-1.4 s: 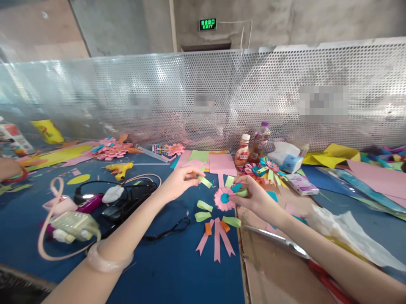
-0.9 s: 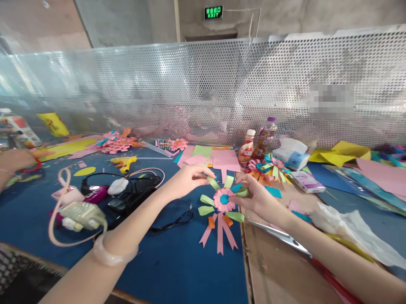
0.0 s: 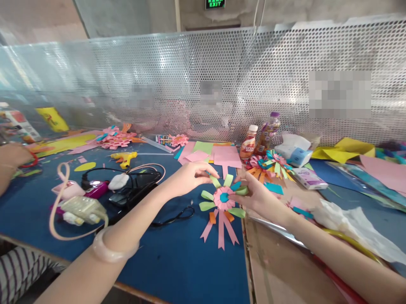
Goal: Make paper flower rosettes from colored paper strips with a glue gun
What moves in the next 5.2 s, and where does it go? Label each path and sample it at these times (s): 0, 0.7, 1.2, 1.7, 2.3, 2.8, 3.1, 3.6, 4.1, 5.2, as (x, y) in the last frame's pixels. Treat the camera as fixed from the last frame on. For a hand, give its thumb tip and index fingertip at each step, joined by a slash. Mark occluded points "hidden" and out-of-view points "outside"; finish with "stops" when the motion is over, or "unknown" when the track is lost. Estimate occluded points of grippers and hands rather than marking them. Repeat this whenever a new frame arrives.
pink paper flower rosette: (224, 198) (224, 199) (223, 199) (224, 197) (225, 192) (225, 191) (225, 192) (225, 190) (227, 187) (231, 190)
light green paper loop: (215, 182) (216, 183) (216, 183) (217, 179) (217, 176) (218, 174) (219, 174) (220, 173) (221, 171) (220, 189)
left hand: (212, 180)/(218, 179) (214, 182)/(219, 180) (214, 182)/(219, 180) (212, 179)/(218, 169) (217, 168)/(218, 165) (221, 176)/(222, 167) (219, 177)/(220, 170) (224, 183)/(221, 168) (225, 187)/(221, 170) (219, 190)/(227, 186)
right hand: (230, 195)/(234, 185) (229, 196)/(233, 185) (229, 195)/(233, 185) (230, 193)/(234, 183) (231, 189)/(237, 180) (231, 189)/(237, 180) (231, 190)/(237, 181) (231, 189)/(237, 179) (235, 185)/(239, 179) (253, 196)/(242, 200)

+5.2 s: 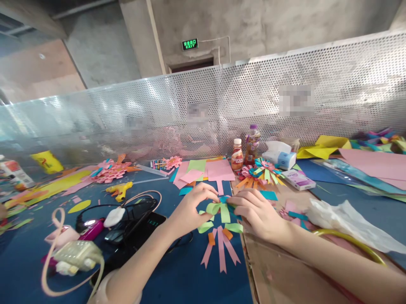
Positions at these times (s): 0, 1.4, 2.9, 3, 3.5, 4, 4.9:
light green paper loop: (213, 208) (212, 196) (212, 193) (212, 194) (213, 193) (214, 189) (211, 193)
left hand: (213, 209)/(219, 204) (224, 207)/(217, 202) (214, 194)/(212, 187) (213, 194)/(212, 188) (215, 194)/(213, 188) (217, 194)/(213, 186) (221, 204)/(216, 192)
right hand: (243, 210)/(234, 216) (226, 209)/(229, 193) (222, 204)/(225, 209) (222, 205)/(226, 210) (223, 205)/(227, 210) (227, 202)/(228, 206) (230, 205)/(227, 204)

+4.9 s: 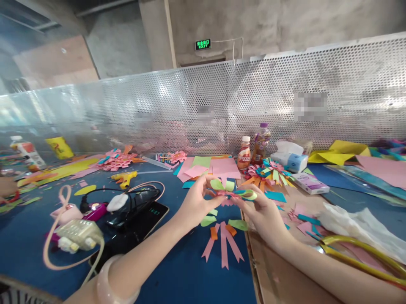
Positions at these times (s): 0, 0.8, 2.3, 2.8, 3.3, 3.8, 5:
pink paper flower rosette: (228, 194) (230, 207) (230, 195) (230, 196) (228, 205) stops
light green paper loop: (216, 184) (215, 201) (218, 179) (219, 180) (216, 196) stops
light green paper loop: (211, 209) (211, 209) (211, 209) (211, 209) (211, 209) (211, 209) (203, 198)
left hand: (227, 196)/(222, 184) (224, 201)/(224, 200) (226, 195)/(223, 189) (222, 189)/(219, 185) (211, 181)/(211, 180) (210, 202)/(209, 198) (202, 197)/(200, 194)
right hand: (236, 199)/(232, 198) (248, 203)/(237, 199) (236, 193)/(231, 191) (237, 190)/(231, 193) (232, 198)/(235, 189) (248, 190)/(246, 186) (234, 200)/(238, 187)

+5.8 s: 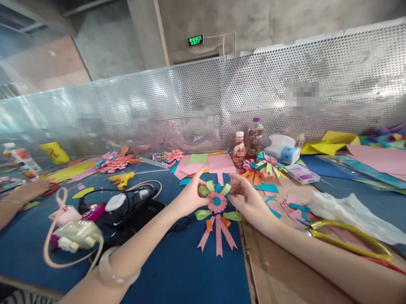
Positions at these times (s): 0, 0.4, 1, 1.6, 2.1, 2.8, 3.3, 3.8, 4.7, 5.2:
pink paper flower rosette: (217, 202) (219, 195) (220, 197) (219, 197) (223, 190) (229, 192) stops
light green paper loop: (210, 186) (213, 189) (213, 197) (214, 198) (220, 178) (225, 183) hidden hidden hidden hidden
light green paper loop: (203, 191) (205, 188) (205, 192) (205, 192) (197, 194) (197, 194) (197, 194) (197, 194) (204, 178) (205, 179)
yellow hot glue gun: (122, 178) (122, 178) (122, 178) (122, 178) (122, 178) (148, 150) (226, 166) (249, 174) (238, 181) (238, 183)
left hand: (215, 200)/(204, 168) (211, 192)/(211, 165) (210, 191)/(220, 169) (210, 192)/(219, 170) (161, 158)/(157, 157) (150, 154)/(154, 158) (225, 181)/(221, 187) (206, 184)/(201, 185) (199, 182)/(199, 180) (201, 182)/(201, 181)
right hand: (228, 195)/(229, 176) (228, 197)/(226, 178) (238, 203)/(223, 187) (235, 202)/(224, 186) (230, 185)/(236, 175) (244, 183)/(241, 174) (228, 179)/(219, 180) (236, 179)/(232, 179) (227, 190)/(233, 204) (228, 192)/(234, 201)

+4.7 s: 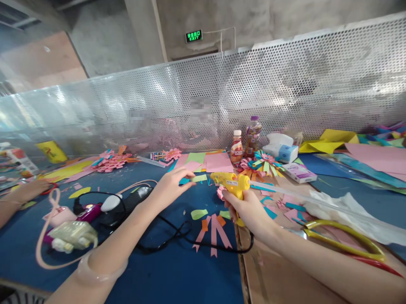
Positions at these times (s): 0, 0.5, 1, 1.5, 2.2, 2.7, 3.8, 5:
light green paper loop: (200, 178) (201, 179) (201, 178) (202, 179) (201, 178) (200, 177) (201, 176) (202, 192)
yellow hot glue gun: (232, 182) (233, 184) (234, 183) (234, 183) (234, 184) (233, 184) (233, 184) (243, 180)
left hand: (195, 182)/(195, 180) (196, 182)/(197, 181) (196, 183)/(196, 179) (196, 183)/(196, 180) (195, 182)/(196, 179) (195, 181)/(195, 178) (197, 183)/(199, 180) (200, 191)/(202, 188)
right hand: (223, 190)/(228, 205) (223, 192)/(230, 201) (224, 193)/(229, 201) (225, 193)/(231, 202) (224, 193)/(230, 200) (224, 193)/(230, 202) (224, 195)/(223, 194) (232, 183)/(227, 191)

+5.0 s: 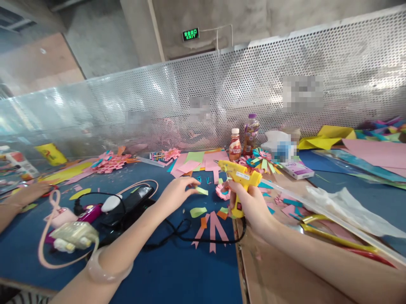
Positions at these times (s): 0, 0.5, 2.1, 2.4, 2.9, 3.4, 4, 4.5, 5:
light green paper loop: (201, 191) (199, 194) (199, 194) (201, 193) (204, 184) (205, 183) stops
yellow hot glue gun: (240, 177) (233, 169) hidden (121, 177) stops
left hand: (199, 190)/(200, 186) (237, 201)/(235, 203) (166, 153)/(164, 153) (200, 197)/(199, 189) (202, 186)/(204, 183) (204, 184)/(207, 181) stops
right hand: (230, 181)/(225, 189) (227, 172)/(221, 174) (227, 188)/(231, 168) (228, 181)/(234, 168) (226, 183)/(228, 169) stops

